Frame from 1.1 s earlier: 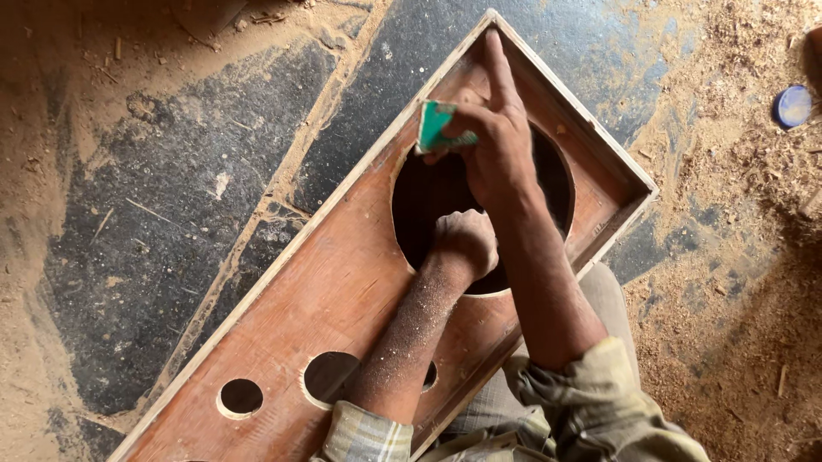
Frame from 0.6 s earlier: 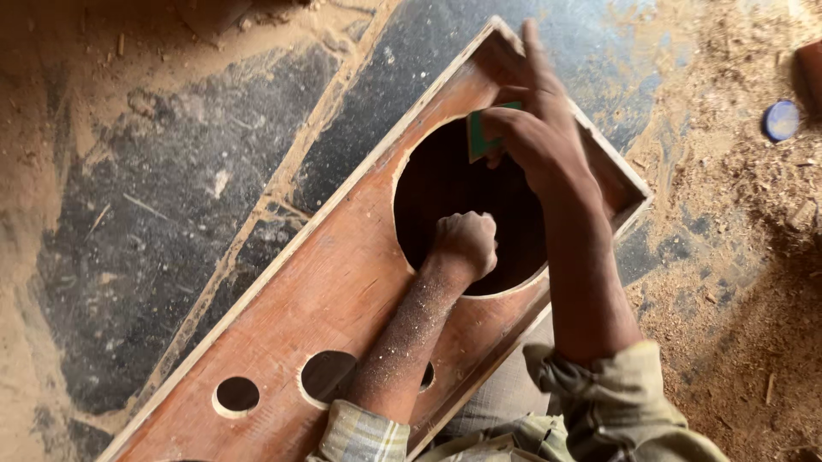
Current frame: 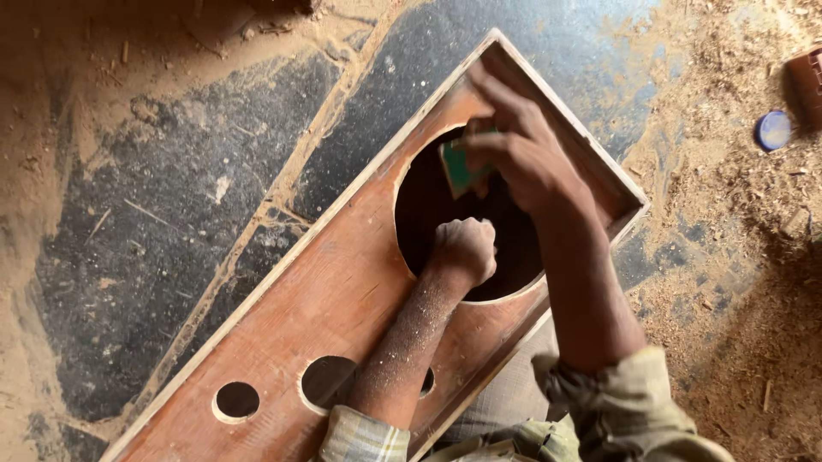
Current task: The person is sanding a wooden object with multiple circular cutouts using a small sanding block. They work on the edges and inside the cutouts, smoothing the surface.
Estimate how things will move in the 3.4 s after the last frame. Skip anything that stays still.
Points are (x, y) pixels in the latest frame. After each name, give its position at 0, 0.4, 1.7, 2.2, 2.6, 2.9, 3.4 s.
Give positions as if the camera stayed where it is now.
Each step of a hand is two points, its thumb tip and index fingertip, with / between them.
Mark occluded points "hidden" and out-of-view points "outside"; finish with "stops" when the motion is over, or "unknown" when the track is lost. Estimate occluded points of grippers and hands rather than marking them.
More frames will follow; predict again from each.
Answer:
small green sanding block: (460, 166) (536, 87) (514, 88) (476, 72) (451, 104) (422, 140) (487, 79)
right hand: (463, 153)/(462, 68) (539, 97)/(538, 86) (517, 79)/(510, 85) (469, 91)/(466, 100) (434, 153)/(423, 142) (434, 165)/(405, 144) (496, 99)/(495, 87)

